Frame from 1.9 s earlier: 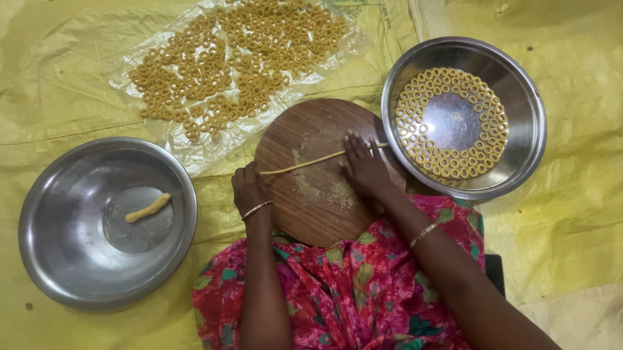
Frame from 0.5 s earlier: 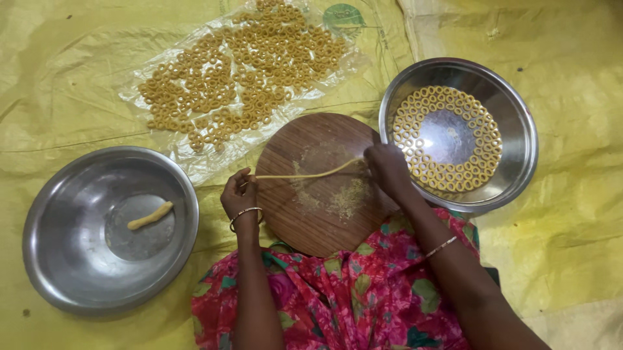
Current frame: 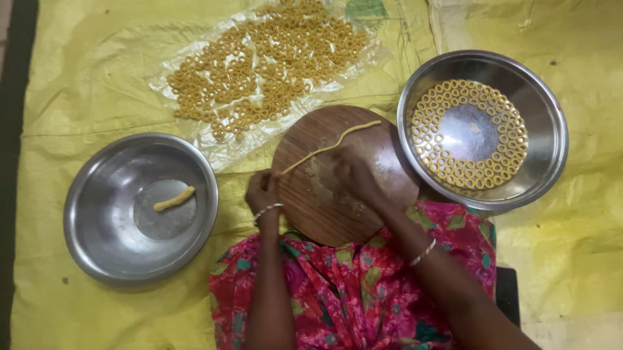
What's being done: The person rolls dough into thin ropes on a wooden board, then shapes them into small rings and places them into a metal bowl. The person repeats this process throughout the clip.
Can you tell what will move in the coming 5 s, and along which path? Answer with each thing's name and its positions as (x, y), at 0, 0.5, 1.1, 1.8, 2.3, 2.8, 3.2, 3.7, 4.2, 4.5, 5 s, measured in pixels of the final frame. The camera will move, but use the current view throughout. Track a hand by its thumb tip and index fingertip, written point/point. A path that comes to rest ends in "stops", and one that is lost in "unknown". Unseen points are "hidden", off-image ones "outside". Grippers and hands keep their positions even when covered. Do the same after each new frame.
thin dough rope: (329, 148) (338, 148) (331, 163) (335, 161) (334, 163) (332, 165) (335, 163) (336, 162) (333, 163) stops
left hand: (277, 176)/(274, 175) (299, 181)/(307, 178) (298, 185)/(301, 185) (303, 186)/(304, 184) (306, 187)/(306, 186) (312, 191)/(309, 187) (314, 191)/(306, 181) (315, 191)/(309, 176) (311, 201)/(313, 187) (280, 184)/(277, 182) (289, 184)/(286, 183)
right hand: (337, 166)/(330, 153) (322, 180)/(320, 170) (326, 192)/(320, 188) (323, 187)/(319, 182) (321, 189)/(317, 184) (329, 180)/(323, 173) (321, 193)/(315, 183) (321, 193)/(316, 186) (324, 196)/(322, 186) (313, 204)/(314, 198) (315, 192)/(311, 183)

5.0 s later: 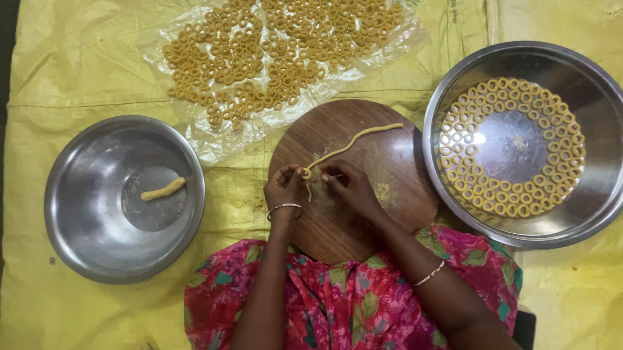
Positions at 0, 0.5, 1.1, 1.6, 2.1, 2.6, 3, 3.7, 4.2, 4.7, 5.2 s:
thin dough rope: (346, 149) (346, 149) (346, 149) (346, 149) (346, 149) (346, 149) (347, 149) (357, 144) (374, 141) (396, 161) (395, 157)
small dough ring: (305, 173) (325, 180) (328, 182) (327, 181) (327, 182) (296, 174) (305, 174) (320, 176) stops
left hand: (300, 169)/(298, 168) (318, 178)/(318, 177) (317, 181)/(315, 172) (316, 180)/(315, 171) (317, 181)/(316, 170) (295, 173)/(291, 168) (303, 179)/(305, 167) (325, 166)/(328, 165) (359, 164)/(361, 158) (353, 185)/(358, 181) (351, 178)/(350, 173)
right hand: (325, 182)/(322, 172) (333, 177)/(328, 173) (333, 175)/(330, 172) (333, 175)/(330, 170) (334, 175)/(330, 171) (333, 177)/(330, 168) (318, 205)/(310, 197) (351, 175)/(349, 170) (381, 177)/(376, 169) (372, 195)/(371, 191) (369, 183)/(368, 174)

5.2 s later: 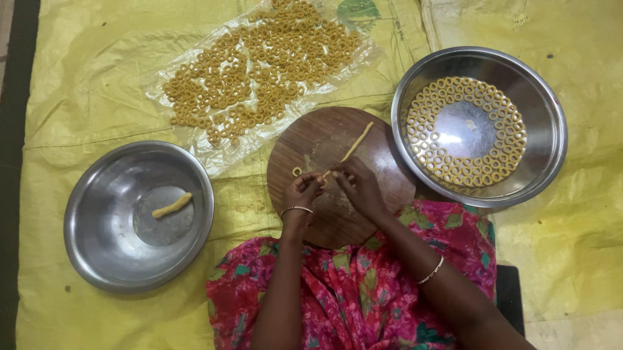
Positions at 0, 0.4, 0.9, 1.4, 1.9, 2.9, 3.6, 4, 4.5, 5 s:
thin dough rope: (352, 149) (351, 149) (348, 154) (343, 160) (342, 153) stops
small dough ring: hidden hidden (304, 173) (302, 168) (308, 170) (312, 171) (310, 169) (303, 166) (304, 165) (308, 153)
left hand: (320, 178)/(318, 175) (319, 182)/(316, 176) (303, 176)/(299, 172) (295, 168)/(294, 165) (300, 167)/(302, 165) (302, 172)/(302, 164) (301, 171)/(300, 162) (297, 168)/(292, 161) (295, 168)/(293, 162) (288, 165)/(285, 158)
right hand: (336, 176)/(333, 169) (324, 181)/(321, 173) (323, 184)/(320, 177) (321, 192)/(313, 185) (313, 167)/(311, 163) (312, 166)/(309, 161) (313, 162)/(309, 157) (313, 161)/(308, 158) (310, 163)/(306, 162) (308, 154)/(310, 152)

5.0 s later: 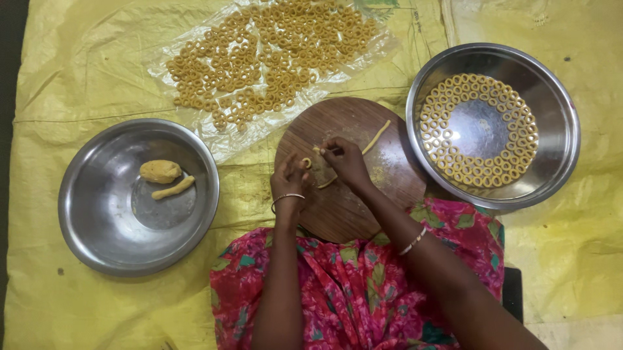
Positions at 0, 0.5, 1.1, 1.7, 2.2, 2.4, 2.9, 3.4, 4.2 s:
thin dough rope: (363, 153) (363, 153) (358, 158) (372, 130) (346, 151) (345, 157) (350, 148) stops
small dough ring: (320, 151) (302, 150) stops
left hand: (302, 162)/(298, 155) (278, 161)/(278, 156) (290, 164)/(291, 160) (306, 170)/(307, 165) (327, 179)/(331, 180) (331, 175)/(332, 173) stops
right hand: (323, 152)/(324, 150) (306, 153)/(304, 150) (326, 191)/(324, 184) (359, 130)/(358, 125) (339, 196)/(337, 189) (342, 197)/(342, 190) (346, 175)/(345, 169) (345, 176)/(344, 171) (347, 169)/(342, 162)

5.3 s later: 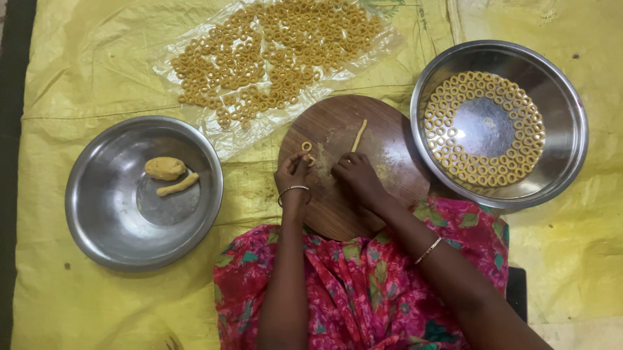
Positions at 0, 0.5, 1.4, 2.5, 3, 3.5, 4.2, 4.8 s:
small dough ring: (310, 159) (320, 163) (321, 162) (322, 160) (321, 161) (320, 137) (301, 136) (301, 136)
left hand: (306, 157)/(305, 153) (314, 158)/(313, 156) (318, 162)/(316, 156) (314, 161)/(313, 155) (317, 163)/(311, 155) (299, 160)/(293, 153) (286, 160)/(286, 156) (302, 162)/(304, 159)
right hand: (338, 178)/(335, 172) (322, 162)/(321, 157) (336, 153)/(333, 151) (331, 159)/(327, 155) (331, 158)/(325, 154) (321, 137)/(325, 131) (309, 132)/(311, 124) (330, 173)/(329, 167)

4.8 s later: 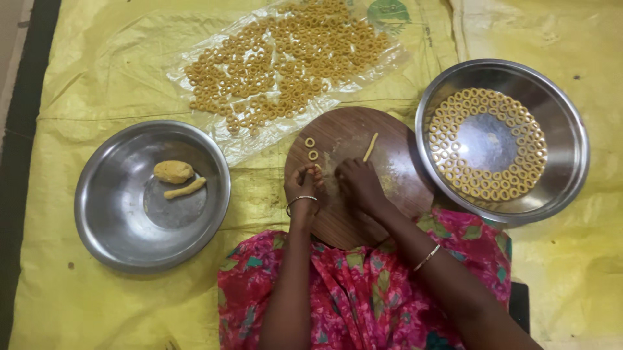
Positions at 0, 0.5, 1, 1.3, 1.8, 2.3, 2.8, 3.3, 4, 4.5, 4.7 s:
thin dough rope: (367, 157) (344, 166) (351, 164) (350, 165) (352, 164) (358, 162) (376, 163) (384, 184) stops
small dough ring: hidden hidden hidden hidden hidden hidden (328, 170) (331, 175) (343, 178) stops
left hand: (311, 169)/(313, 166) (336, 179)/(337, 179) (339, 175)/(339, 170) (338, 176)/(339, 173) (344, 179)/(342, 176) (345, 181)/(339, 176) (328, 170)/(324, 168) (325, 171)/(325, 168) (335, 175)/(333, 169) stops
right hand: (340, 180)/(338, 174) (349, 196)/(350, 193) (356, 183)/(352, 178) (354, 183)/(352, 179) (354, 181)/(353, 177) (350, 184)/(347, 177) (379, 167)/(383, 157) (342, 176)/(341, 170) (347, 172)/(344, 167) stops

